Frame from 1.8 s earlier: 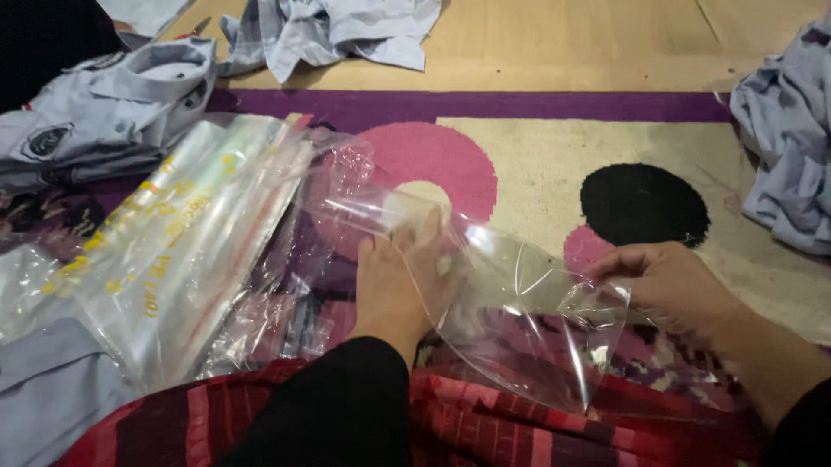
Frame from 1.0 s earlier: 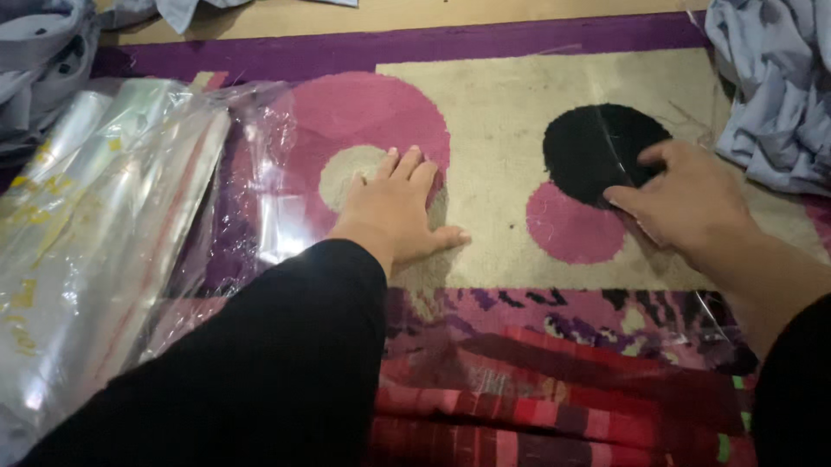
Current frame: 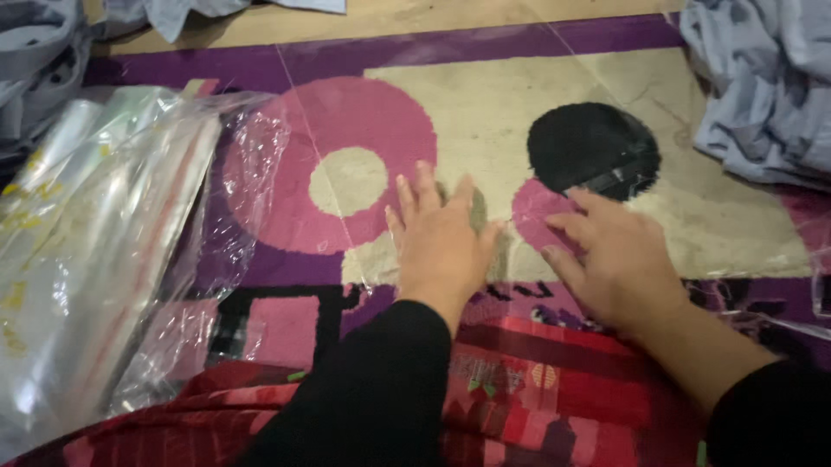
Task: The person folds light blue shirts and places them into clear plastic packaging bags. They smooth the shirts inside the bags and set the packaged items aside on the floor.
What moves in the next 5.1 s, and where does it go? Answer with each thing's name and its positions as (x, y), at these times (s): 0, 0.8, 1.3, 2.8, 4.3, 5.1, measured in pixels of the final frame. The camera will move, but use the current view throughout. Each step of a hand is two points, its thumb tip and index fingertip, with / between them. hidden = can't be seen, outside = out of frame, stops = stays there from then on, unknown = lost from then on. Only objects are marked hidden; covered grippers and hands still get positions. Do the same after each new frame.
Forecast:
clear plastic packaging bag: (474, 175) (488, 156) (493, 147) (486, 167) (458, 60) (458, 60)
light blue shirt with Zahra Agustin name tag: (773, 65) (773, 65) (773, 65) (773, 65) outside outside
left hand: (503, 227)/(467, 188) (471, 221)/(474, 231) (460, 228)/(467, 223) (428, 279)/(411, 258) outside/(807, 134) (804, 83)/(781, 77)
right hand: (547, 246)/(549, 215) (533, 269)/(523, 219) (518, 275)/(507, 233) (600, 274)/(624, 241) outside (830, 119)/(827, 157)

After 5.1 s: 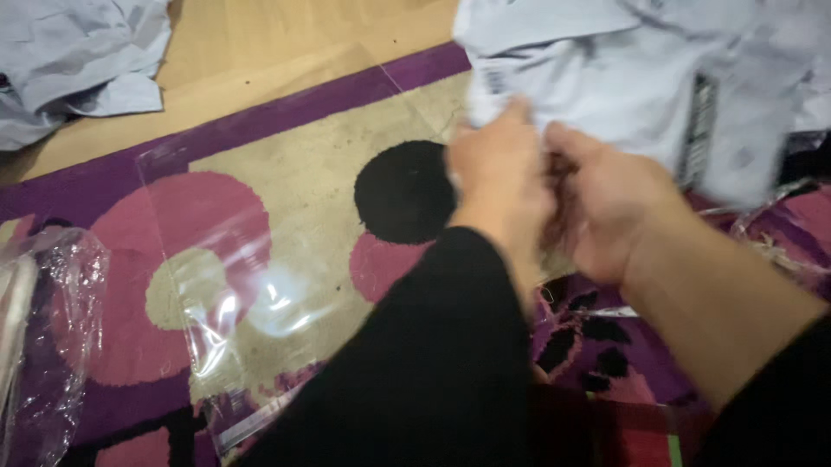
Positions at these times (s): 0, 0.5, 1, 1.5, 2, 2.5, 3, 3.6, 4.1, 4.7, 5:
clear plastic packaging bag: (318, 233) (318, 233) (318, 233) (318, 233) (318, 233) (318, 233) (318, 233) (240, 232) (227, 224) (204, 238) (169, 259)
light blue shirt with Zahra Agustin name tag: (636, 84) (459, 218) (365, 291) (348, 289) (350, 286) (349, 292) (376, 279) (502, 207) (499, 242) (491, 247) (488, 262)
left hand: (519, 104)/(509, 98) (365, 261)/(342, 236) (240, 293)/(211, 291) (405, 311)/(329, 253) (210, 293)/(166, 280) (224, 310)/(234, 302) (392, 264)/(360, 232) (326, 272)/(278, 244) (322, 274)/(322, 264) (315, 253)/(274, 259) (381, 234)/(374, 209)
right hand: (546, 132)/(546, 171) (575, 132)/(599, 91) (483, 224)/(494, 230) (369, 234)/(379, 173) (428, 177)/(435, 153) (430, 236)/(418, 224) (301, 225)/(347, 227) (492, 163)/(548, 158) (490, 192)/(532, 173) (497, 215)/(526, 194) (486, 222)/(496, 213)

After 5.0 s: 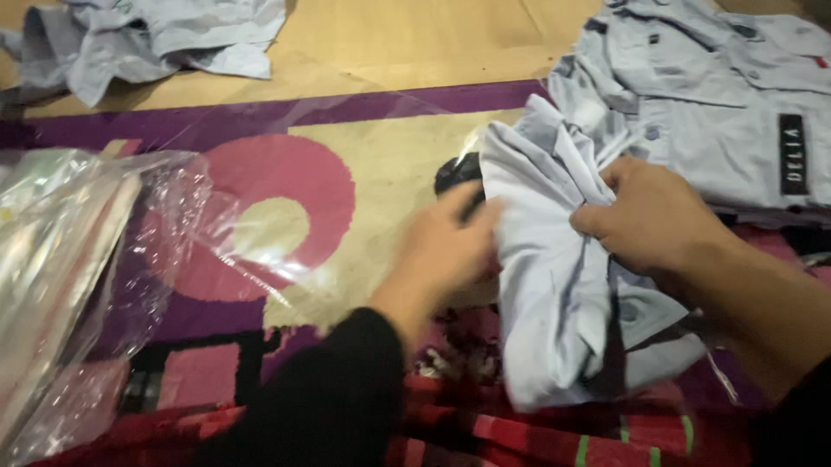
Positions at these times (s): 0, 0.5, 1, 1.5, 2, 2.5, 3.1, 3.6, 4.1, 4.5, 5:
clear plastic packaging bag: (331, 182) (331, 182) (344, 181) (335, 181) (331, 197) (320, 181) (380, 190) (354, 171) (389, 152) (443, 190) (482, 202)
light blue shirt with Zahra Agustin name tag: (578, 253) (525, 274) (507, 280) (572, 212) (515, 253) (526, 272) (552, 305) (542, 334) (509, 315) (481, 276) (492, 274)
left hand: (501, 207)/(477, 195) (524, 241)/(523, 226) (377, 230)/(377, 228) (374, 228)/(351, 213) (371, 229)/(376, 240) (387, 180)/(393, 143) (517, 180)/(537, 152) (510, 183)/(442, 144) (526, 175)/(532, 144) (442, 206)/(330, 203) (453, 246)/(407, 212)
right hand: (581, 220)/(585, 217) (560, 250)/(511, 208) (593, 272)/(575, 257) (583, 219)/(591, 196) (536, 266)/(543, 258) (523, 260)/(494, 228) (517, 260)/(527, 244) (499, 282)/(492, 228) (480, 256)/(475, 209) (467, 247)/(474, 181) (488, 219)/(501, 162)

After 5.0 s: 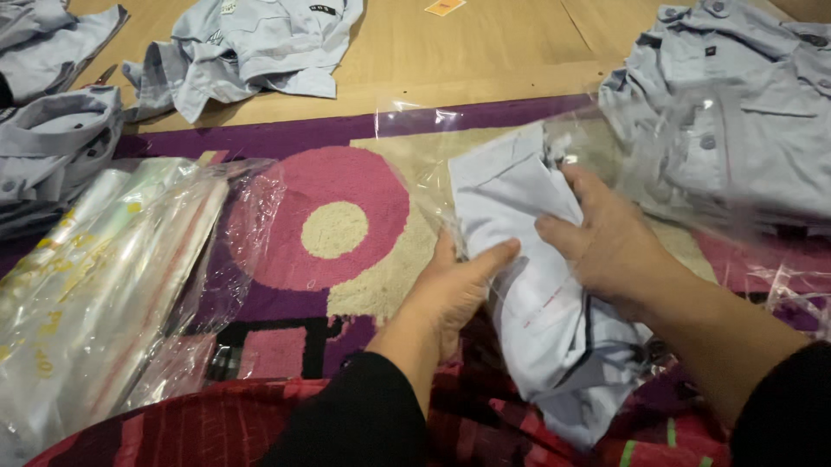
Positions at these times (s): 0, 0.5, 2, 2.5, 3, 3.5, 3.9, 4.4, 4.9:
clear plastic packaging bag: (545, 195) (511, 197) (474, 229) (442, 233) (479, 233) (446, 219) (482, 219) (489, 218) (492, 215)
light blue shirt with Zahra Agustin name tag: (545, 272) (528, 230) (476, 238) (457, 236) (485, 239) (450, 198) (465, 190) (471, 192) (476, 191)
left hand: (512, 239)/(466, 212) (448, 269)/(405, 233) (374, 254)/(411, 272) (387, 246)/(404, 263) (398, 249)/(395, 264) (384, 241)/(394, 265) (364, 243)/(413, 256) (387, 257)/(416, 265) (384, 258)/(414, 263)
right hand: (543, 220)/(556, 168) (512, 192)/(521, 134) (404, 233)/(397, 210) (391, 257)/(363, 207) (471, 296)/(468, 244) (439, 237)/(451, 211) (436, 305)/(419, 245) (472, 295)/(455, 247) (421, 281)/(410, 231)

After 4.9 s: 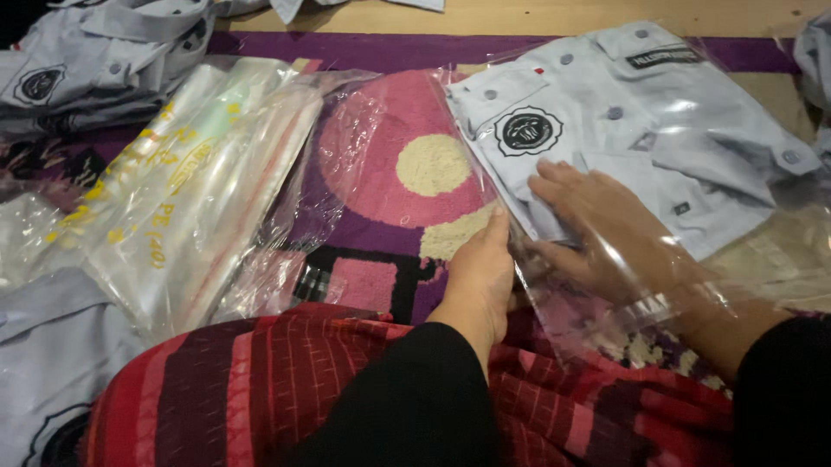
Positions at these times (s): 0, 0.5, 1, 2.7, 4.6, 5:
clear plastic packaging bag: (643, 175) (639, 171) (629, 168) (636, 213) (570, 174) (592, 160)
light blue shirt with Zahra Agustin name tag: (630, 143) (626, 138) (609, 135) (625, 178) (551, 135) (566, 126)
left hand: (497, 206)/(521, 217) (507, 204)/(527, 218) (518, 200)/(523, 222) (644, 322)/(591, 278) (469, 237)/(454, 241) (477, 197)/(478, 185)
right hand: (535, 238)/(529, 179) (550, 268)/(541, 211) (562, 242)/(575, 194) (783, 214)/(763, 227) (759, 260)/(748, 232) (810, 189)/(801, 206)

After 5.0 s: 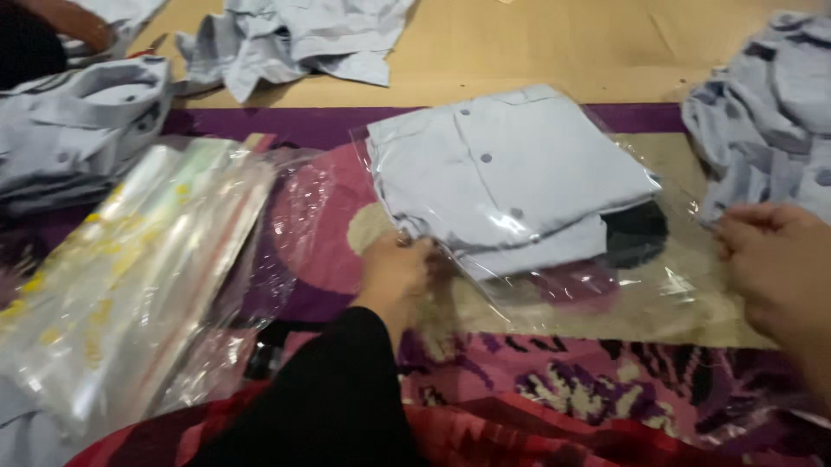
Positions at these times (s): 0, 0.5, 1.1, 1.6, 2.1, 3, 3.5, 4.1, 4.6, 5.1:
clear plastic packaging bag: (532, 208) (538, 215) (538, 218) (530, 219) (543, 220) (563, 228) (560, 241) (554, 241) (549, 221) (557, 225)
light blue shirt with Zahra Agustin name tag: (506, 179) (527, 179) (526, 183) (516, 186) (534, 191) (552, 196) (551, 204) (549, 212) (539, 183) (546, 188)
left hand: (429, 250)/(430, 239) (565, 342)/(546, 325) (576, 356)/(550, 278) (587, 367)/(553, 282) (577, 355)/(546, 309) (546, 312)/(482, 264) (570, 350)/(565, 313) (598, 398)/(551, 316) (620, 445)/(560, 322) (543, 285)/(489, 268)
right hand: (722, 223)/(717, 238) (599, 285)/(601, 284) (569, 277)/(555, 250) (565, 246)/(545, 204) (567, 290)/(545, 260) (667, 270)/(654, 252) (583, 295)/(575, 270) (581, 321)/(549, 265) (544, 273)/(525, 241) (628, 375)/(604, 354)

